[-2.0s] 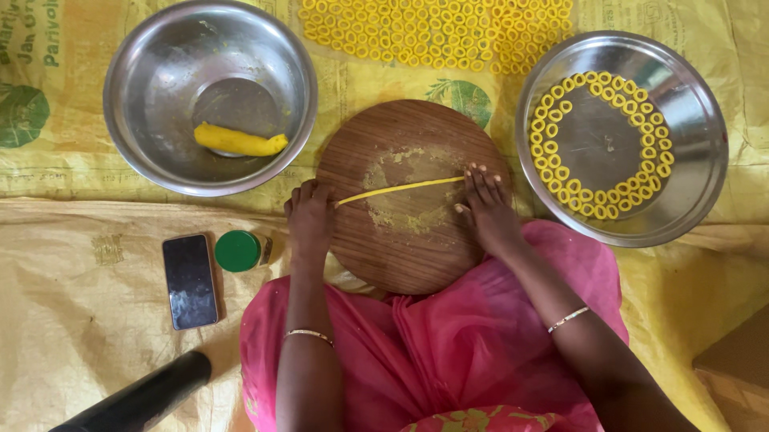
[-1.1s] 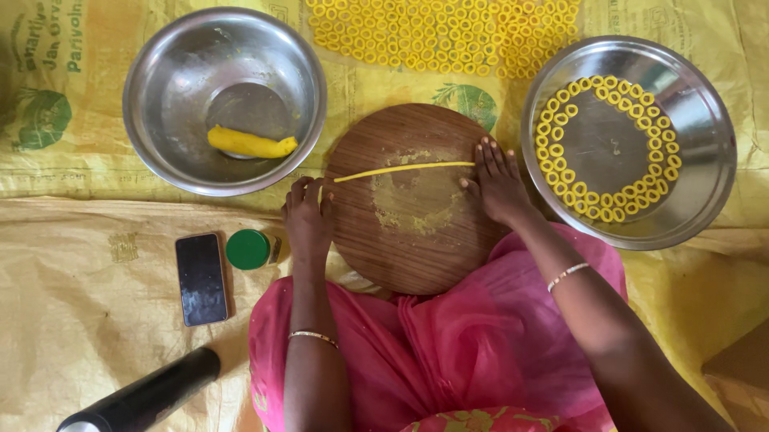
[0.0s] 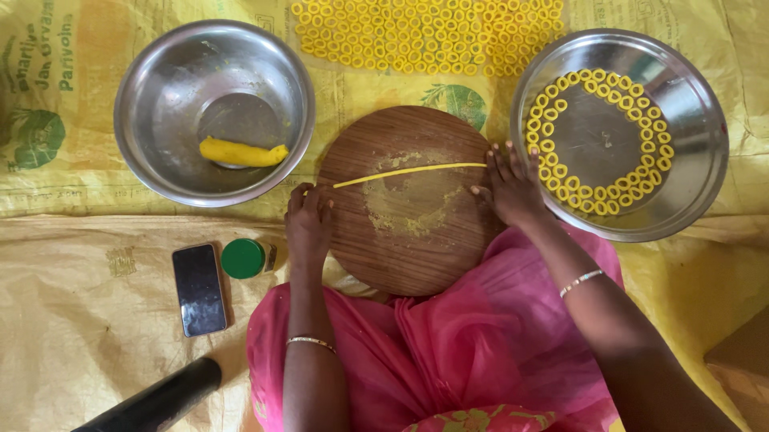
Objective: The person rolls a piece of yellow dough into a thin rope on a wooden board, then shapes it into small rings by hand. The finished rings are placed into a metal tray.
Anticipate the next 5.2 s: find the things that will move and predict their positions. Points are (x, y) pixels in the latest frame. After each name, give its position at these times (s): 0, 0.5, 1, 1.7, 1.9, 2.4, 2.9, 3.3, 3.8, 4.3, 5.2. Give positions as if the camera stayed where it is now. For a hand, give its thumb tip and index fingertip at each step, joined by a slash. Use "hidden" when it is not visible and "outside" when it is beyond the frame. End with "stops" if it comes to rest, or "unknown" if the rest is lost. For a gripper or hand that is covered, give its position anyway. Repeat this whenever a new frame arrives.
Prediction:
thin yellow dough rope: (412, 169) (420, 171) (427, 202) (433, 193) (433, 195) (434, 192) (428, 186) (429, 178) (431, 195) stops
left hand: (330, 202)/(322, 188) (330, 203)/(322, 186) (332, 202)/(324, 186) (337, 200)/(328, 182) (339, 201)/(331, 182) (338, 203)/(331, 186) (342, 201)/(334, 185) (342, 201)/(336, 182) (344, 201)/(337, 185) (334, 200)/(327, 185) (323, 213)/(316, 181)
right hand: (470, 186)/(487, 146) (483, 186)/(499, 151) (489, 205)/(502, 170) (453, 216)/(468, 173) (443, 230)/(453, 183) (429, 226)/(445, 182) (424, 211)/(436, 169) (397, 204)/(407, 162) (402, 248)/(410, 201) (385, 241)/(392, 193) (372, 257)/(373, 211)

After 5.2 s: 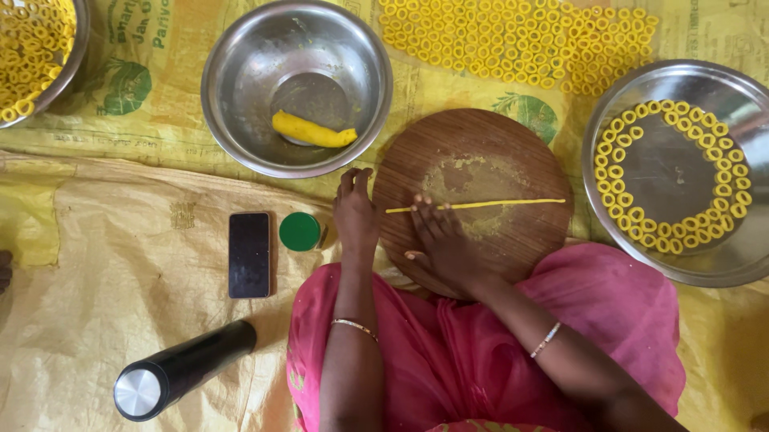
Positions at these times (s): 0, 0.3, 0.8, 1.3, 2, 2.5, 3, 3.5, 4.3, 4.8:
thin yellow dough rope: (475, 204) (471, 182) (472, 207) (469, 205) (465, 197) (472, 192) (473, 191) (471, 195) (477, 195) (490, 195)
left hand: (368, 202)/(367, 170) (367, 200)/(365, 170) (369, 200)/(367, 168) (371, 200)/(363, 171) (357, 189)/(357, 166) (381, 210)/(404, 213) (438, 197)/(439, 192) (439, 204)/(438, 192) (445, 213)/(443, 202) (435, 209)/(426, 195)
right hand: (408, 255)/(416, 209) (386, 205)/(401, 163) (388, 258)/(392, 215) (379, 257)/(381, 214) (385, 234)/(371, 198) (398, 190)/(395, 177) (472, 210)/(475, 199) (453, 220)/(449, 204) (450, 218)/(452, 208) (443, 212)/(439, 195)

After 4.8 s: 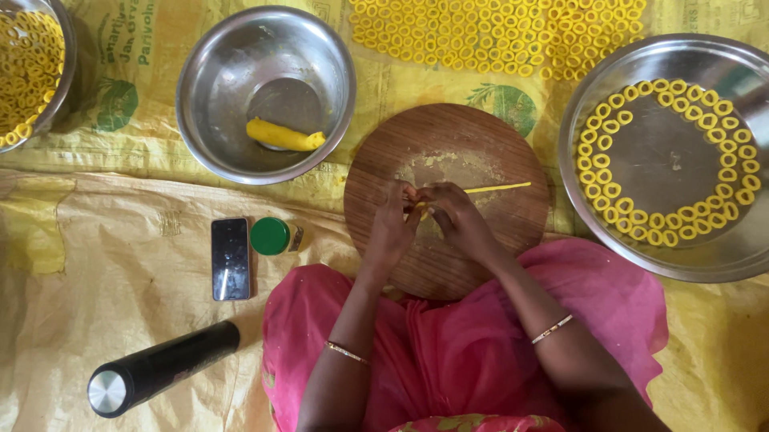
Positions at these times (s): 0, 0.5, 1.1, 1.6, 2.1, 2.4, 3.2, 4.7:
thin yellow dough rope: (476, 190) (483, 191) (480, 192) (489, 192) (484, 193) (485, 194) (497, 191) (472, 192)
left hand: (422, 206)/(412, 192) (417, 194)/(415, 185) (412, 200)/(409, 188) (403, 197)/(403, 190) (413, 194)/(413, 185) (415, 199)/(415, 190) (404, 197)/(402, 185) (426, 195)/(431, 189)
right hand: (429, 210)/(423, 192) (428, 206)/(422, 192) (424, 207)/(420, 191) (428, 194)/(425, 181) (422, 200)/(420, 196) (423, 201)/(421, 195) (437, 180)/(432, 169) (443, 206)/(442, 200)

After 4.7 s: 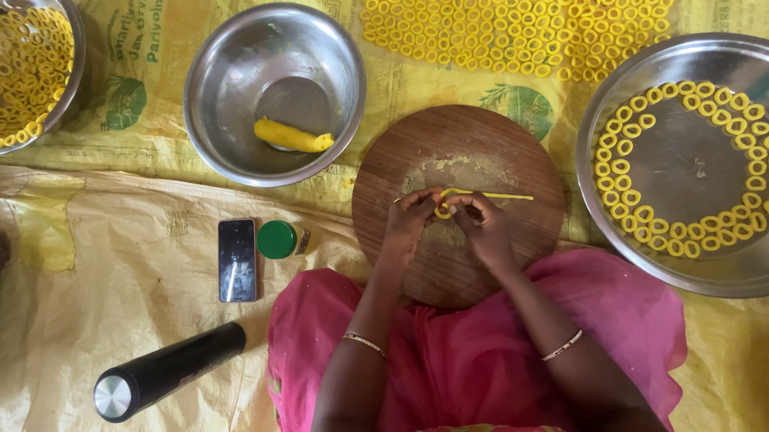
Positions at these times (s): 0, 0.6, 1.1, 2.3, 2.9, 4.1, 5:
thin yellow dough rope: (483, 194) (485, 196) (499, 198) (495, 198) (504, 199) (486, 197) (446, 191)
small yellow dough ring: hidden hidden hidden (433, 207) (437, 206) (384, 193) (380, 194)
left hand: (436, 196)/(440, 190) (438, 204)/(438, 196) (434, 209)/(429, 197) (432, 199)/(431, 191) (431, 198)/(435, 190) (379, 191)/(377, 183) (431, 189)/(435, 183)
right hand: (453, 208)/(452, 201) (445, 212)/(445, 205) (442, 214)/(437, 198) (438, 209)/(438, 200) (446, 204)/(443, 197) (461, 188)/(461, 165) (462, 202)/(460, 193)

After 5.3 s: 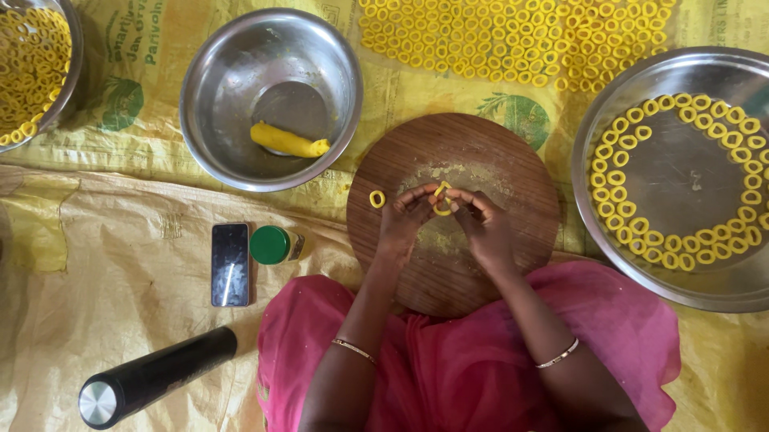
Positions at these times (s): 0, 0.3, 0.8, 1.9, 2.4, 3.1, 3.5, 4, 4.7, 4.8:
left hand: (434, 199)/(436, 187) (434, 201)/(437, 189) (438, 205)/(441, 192) (422, 207)/(430, 197) (432, 200)/(430, 192) (434, 203)/(432, 192) (434, 206)/(436, 196) (433, 205)/(431, 194) (419, 193)/(437, 196) (422, 197)/(430, 187)
right hand: (453, 208)/(451, 194) (447, 208)/(447, 200) (448, 211)/(447, 203) (445, 215)/(442, 208) (443, 210)/(438, 200) (447, 209)/(443, 204) (448, 210)/(443, 204) (447, 208)/(441, 201) (452, 208)/(445, 199) (457, 203)/(453, 189)

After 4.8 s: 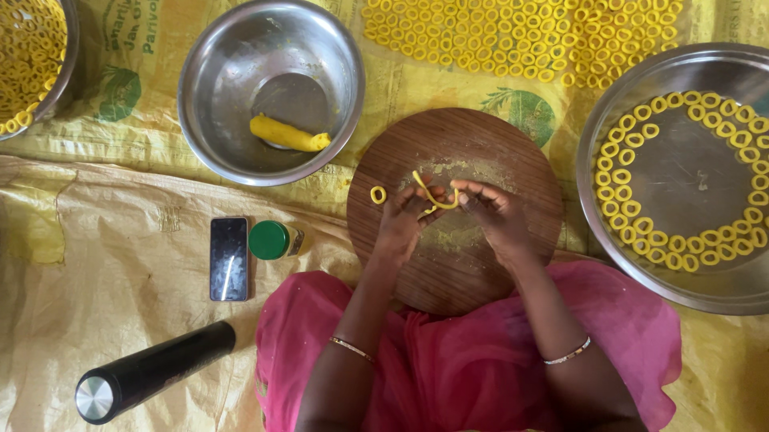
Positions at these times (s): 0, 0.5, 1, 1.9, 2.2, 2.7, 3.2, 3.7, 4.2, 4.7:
thin yellow dough rope: (436, 200) (439, 193) (443, 194) (447, 197) (448, 196) (443, 208) (448, 206) (463, 199) hidden hidden
small yellow dough ring: hidden hidden hidden hidden hidden hidden hidden (430, 203) (443, 206) (445, 208)
left hand: (423, 193)/(432, 183) (436, 194)/(432, 181) (439, 198)/(439, 180) (442, 202)/(443, 189) (441, 200)/(444, 188) (442, 203)/(441, 197) (435, 204)/(436, 198) (424, 192)/(426, 187) (438, 199)/(440, 193) (441, 202)/(435, 179)
right hand: (459, 199)/(455, 185) (450, 205)/(448, 196) (449, 206)/(449, 195) (449, 204)/(450, 193) (461, 194)/(460, 187) (446, 213)/(446, 199) (448, 215)/(446, 204) (464, 207)/(458, 195) (450, 204)/(447, 195) (452, 203)/(452, 193)

